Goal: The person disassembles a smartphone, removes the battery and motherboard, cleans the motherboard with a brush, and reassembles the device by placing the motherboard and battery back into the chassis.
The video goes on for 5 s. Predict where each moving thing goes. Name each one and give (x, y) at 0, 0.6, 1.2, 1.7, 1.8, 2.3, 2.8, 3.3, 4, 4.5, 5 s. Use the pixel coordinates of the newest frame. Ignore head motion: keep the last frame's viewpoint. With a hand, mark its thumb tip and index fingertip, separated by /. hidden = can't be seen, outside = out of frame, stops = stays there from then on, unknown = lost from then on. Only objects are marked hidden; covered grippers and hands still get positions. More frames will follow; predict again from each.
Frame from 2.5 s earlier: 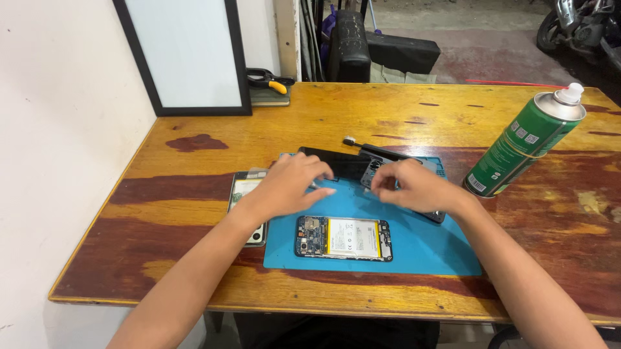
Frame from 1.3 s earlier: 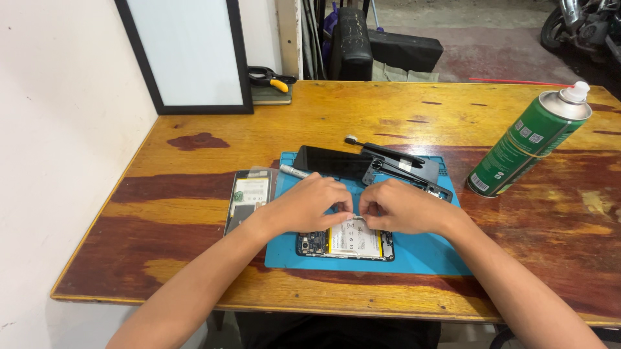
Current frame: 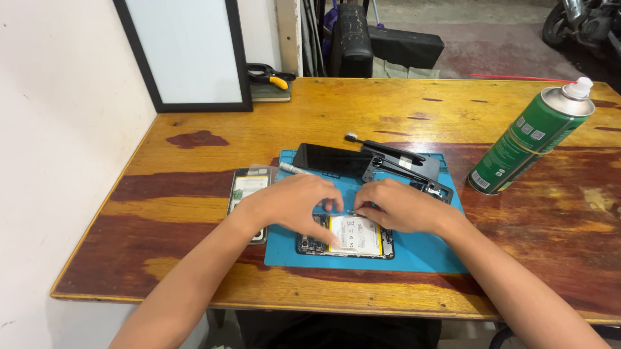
white phone battery with yellow edges: (355, 236) (354, 235) (348, 227) (324, 165) (320, 165) (319, 179) stops
smartphone chassis with orange ribbon cable: (345, 238) (344, 237) (332, 242) (323, 225) (323, 224) (336, 231) (336, 230) (338, 230) (349, 196) (333, 188) (325, 180)
phone motherboard: (312, 242) (312, 242) (299, 236) (291, 222) (291, 222) (303, 230) (303, 229) (307, 229) (310, 186) (313, 196) (315, 205)
left hand: (334, 248)/(335, 211) (334, 259)/(333, 215) (344, 219)/(331, 208) (315, 154)/(306, 155) (315, 151)/(306, 151) (313, 171)/(307, 169) (319, 187)/(308, 173) (319, 186)/(307, 168) (309, 158)/(311, 154) (327, 182)/(351, 154) (326, 161)/(345, 149)
right hand: (363, 217)/(359, 213) (364, 218)/(360, 214) (362, 206)/(369, 206) (357, 232)/(353, 205) (354, 233)/(353, 207) (369, 237)/(362, 211) (359, 257)/(347, 210) (369, 253)/(350, 205) (384, 210)/(347, 189) (377, 185)/(330, 204) (386, 144)/(365, 189)

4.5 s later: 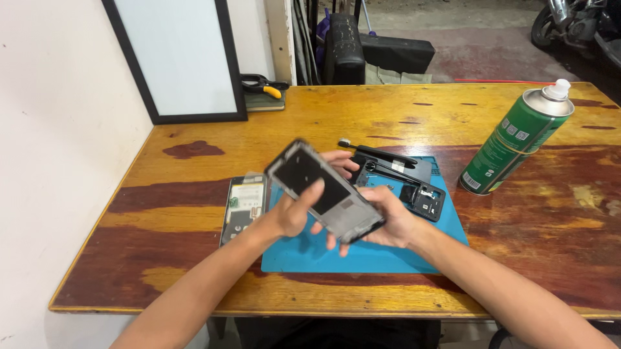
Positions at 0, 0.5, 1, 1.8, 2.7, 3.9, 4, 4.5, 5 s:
smartphone chassis with orange ribbon cable: (325, 192) (317, 185) (341, 253) (329, 238) (326, 229) (329, 236) (330, 237) (327, 239) (334, 235)
phone motherboard: (306, 200) (309, 209) (312, 218) (337, 218) (355, 226) (357, 225) stops
left hand: (320, 187)/(342, 159) (319, 167)/(337, 155) (360, 258)/(383, 259) (338, 271)/(337, 233) (343, 265)/(340, 201) (336, 248)/(335, 243) (337, 247)/(335, 243) (334, 255)/(333, 249) (343, 247)/(340, 243)
right hand: (368, 188)/(324, 208) (376, 148)/(358, 193) (373, 156)/(329, 194) (349, 208)/(345, 199) (377, 220)/(370, 222) (358, 241)/(340, 222) (359, 241)/(340, 221) (357, 242)/(342, 227) (358, 242)/(347, 228)

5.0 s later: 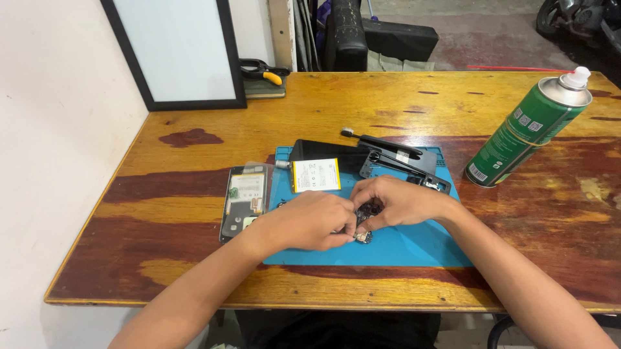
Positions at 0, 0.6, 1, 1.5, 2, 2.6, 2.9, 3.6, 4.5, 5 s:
smartphone chassis with orange ribbon cable: (340, 230) (327, 207) (324, 229) stops
phone motherboard: (365, 219) (365, 218) (366, 196) (361, 172) (331, 171) (330, 161) (331, 164) (330, 157) (320, 149) (318, 144)
left hand: (348, 241)/(344, 236) (353, 251)/(347, 246) (362, 224)/(338, 216) (357, 194)/(340, 191) (330, 158)/(330, 158) (318, 147)/(326, 144) (319, 147)/(327, 147) (316, 147)/(325, 141) (308, 143)/(313, 134) (305, 138)/(310, 130)
right hand: (362, 236)/(351, 221) (362, 234)/(346, 218) (366, 193)/(353, 180) (395, 142)/(397, 133) (409, 137)/(410, 135) (385, 142)/(401, 143) (385, 142)/(399, 147) (384, 143)/(400, 154) (391, 135)/(405, 140) (395, 130)/(409, 140)

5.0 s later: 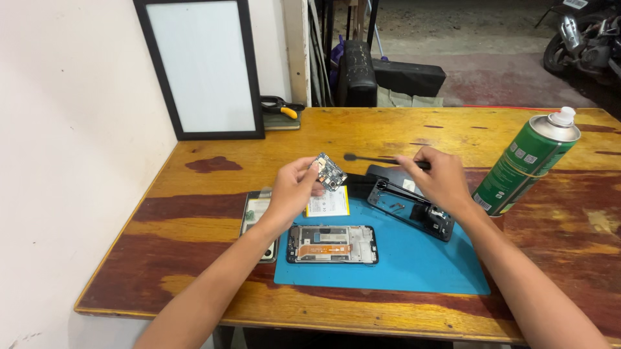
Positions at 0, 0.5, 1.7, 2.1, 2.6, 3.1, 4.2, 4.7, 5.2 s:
phone motherboard: (329, 172) (329, 159) (328, 159) (328, 157) (341, 170) (337, 164) (327, 157) (330, 162) (335, 165)
black cleaning brush: (386, 161) (375, 162) (375, 165) (376, 165) (373, 169) (368, 171) (367, 173) (371, 164) (371, 169)
right hand: (399, 160)/(413, 169) (388, 165)/(402, 176) (389, 166)/(405, 182) (390, 166)/(404, 181) (387, 168)/(397, 182) (383, 172)/(395, 185) (384, 172)/(394, 178) (390, 166)/(401, 176) (386, 170)/(396, 181)

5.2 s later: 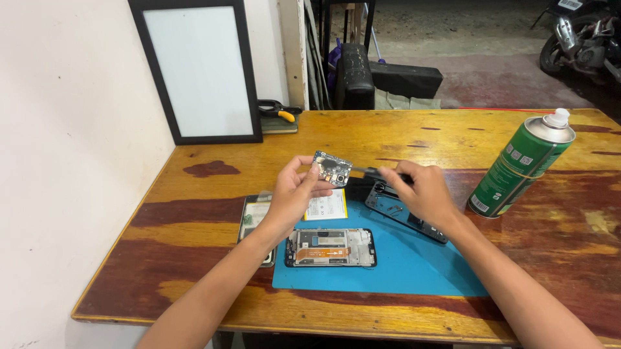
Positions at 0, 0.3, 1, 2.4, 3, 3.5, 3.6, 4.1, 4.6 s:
phone motherboard: (332, 169) (334, 171) (335, 171) (335, 177) (336, 192) stops
black cleaning brush: (368, 172) (370, 170) (372, 164) (365, 178) (379, 184) (376, 184) (374, 181) (371, 186) (384, 169)
left hand: (317, 166)/(323, 165) (320, 167)/(326, 167) (320, 168)/(327, 167) (332, 181)/(333, 161) (329, 183)/(330, 172) (331, 184)/(337, 180) stops
right hand: (383, 173)/(393, 183) (385, 171)/(398, 183) (388, 164)/(407, 182) (381, 176)/(398, 192) (392, 180)/(421, 193) (389, 183)/(416, 196) (394, 174)/(415, 193) (385, 185)/(414, 198) (396, 165)/(412, 184)

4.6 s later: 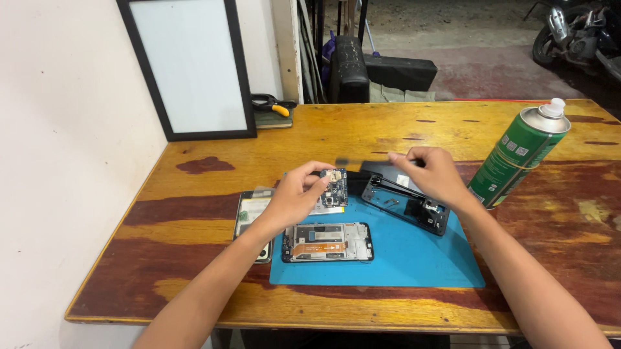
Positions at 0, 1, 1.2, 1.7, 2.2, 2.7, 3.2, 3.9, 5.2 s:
black cleaning brush: (380, 162) (374, 171) (371, 172) (369, 171) (368, 176) (369, 173) (372, 173) (371, 173) (367, 181)
right hand: (392, 158)/(408, 177) (387, 166)/(406, 176) (386, 167)/(402, 176) (383, 167)/(402, 178) (382, 172)/(402, 183) (385, 168)/(408, 178) (388, 169)/(409, 182) (384, 170)/(401, 184) (382, 178)/(399, 189)

